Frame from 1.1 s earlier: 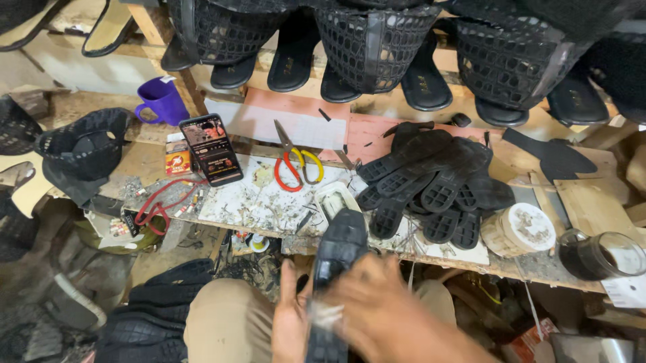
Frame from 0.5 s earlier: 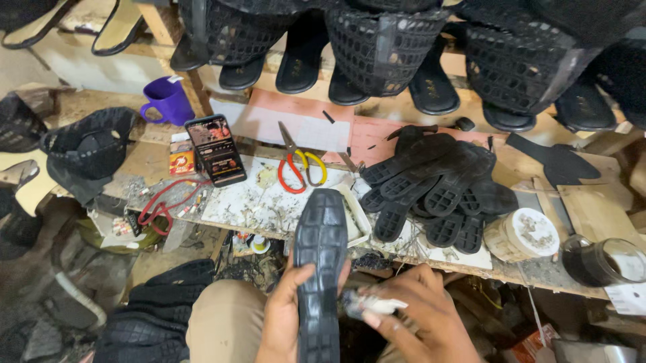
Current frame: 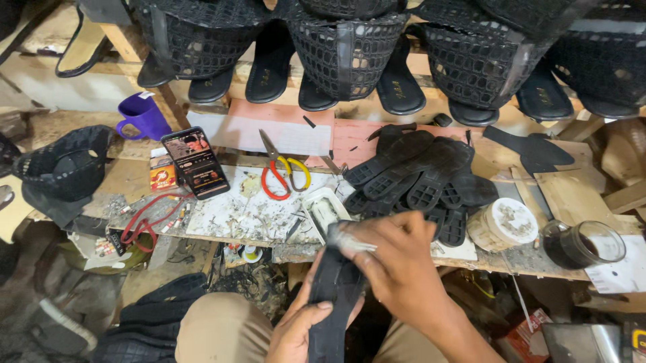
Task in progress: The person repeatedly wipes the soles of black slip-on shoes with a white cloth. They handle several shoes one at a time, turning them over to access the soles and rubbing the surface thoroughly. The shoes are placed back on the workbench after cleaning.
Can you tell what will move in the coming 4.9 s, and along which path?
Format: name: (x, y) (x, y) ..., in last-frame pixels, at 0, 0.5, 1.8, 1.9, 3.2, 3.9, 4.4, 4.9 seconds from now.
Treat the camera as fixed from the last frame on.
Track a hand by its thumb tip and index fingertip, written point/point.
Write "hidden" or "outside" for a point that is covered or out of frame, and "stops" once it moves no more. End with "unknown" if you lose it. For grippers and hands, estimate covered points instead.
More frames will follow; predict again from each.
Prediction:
black rubber shoe sole: (333, 297) (311, 285) (303, 241) (333, 237) hidden hidden hidden hidden
black rubber shoe sole: (384, 207) (384, 207) (384, 207) (384, 207) (382, 209) (399, 223) (396, 280) (304, 300)
stained white cloth wad: (350, 243) (360, 302) (423, 263) (426, 263) (435, 280) (480, 281) (460, 238) (347, 214)
left hand: (319, 305)/(325, 253) (242, 249)/(297, 216) (302, 277)/(299, 248) (299, 285)/(298, 250) (367, 230)/(362, 208) (395, 221)/(399, 180) (414, 321)/(407, 286) (324, 323)/(314, 290)
right hand: (357, 257)/(348, 234) (362, 315)/(353, 292) (423, 277)/(421, 257) (429, 275)/(426, 256) (435, 294)/(435, 280) (481, 295)/(477, 277) (457, 262)/(455, 235) (344, 226)/(348, 211)

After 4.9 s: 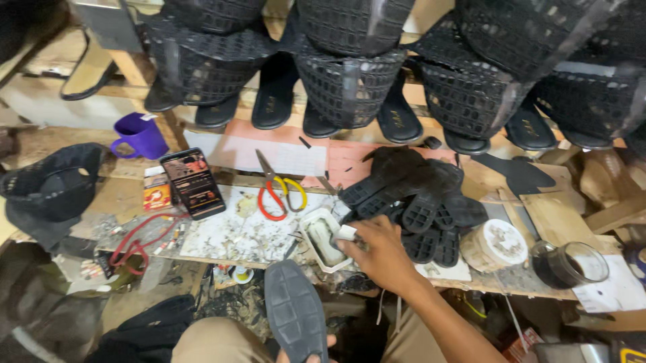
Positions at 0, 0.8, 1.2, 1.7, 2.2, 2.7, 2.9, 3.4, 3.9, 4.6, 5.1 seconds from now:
black rubber shoe sole: (298, 323) (327, 315) (323, 314) (327, 324) (328, 328) (323, 323) (323, 321) (332, 312) (335, 315) (311, 296) (301, 299)
stained white cloth wad: (343, 235) (334, 267) (333, 297) (330, 306) (330, 301) (339, 291) (338, 304) (347, 275) (350, 283) outside outside
left hand: (319, 347)/(307, 312) (329, 319)/(311, 272) (326, 320)/(300, 272) (328, 332)/(314, 281) (332, 334)/(321, 282) (324, 332)/(310, 284) (324, 333)/(312, 284) (282, 315)/(335, 306) (271, 317)/(339, 304) (258, 286)/(314, 272) (254, 276)/(310, 260)
right hand: (341, 248)/(345, 233) (335, 282)/(333, 260) (336, 311)/(334, 288) (345, 321)/(328, 295) (355, 316)/(330, 288) (348, 308)/(338, 282) (340, 320)/(334, 300) (354, 287)/(347, 265) (351, 301)/(343, 282) outside outside

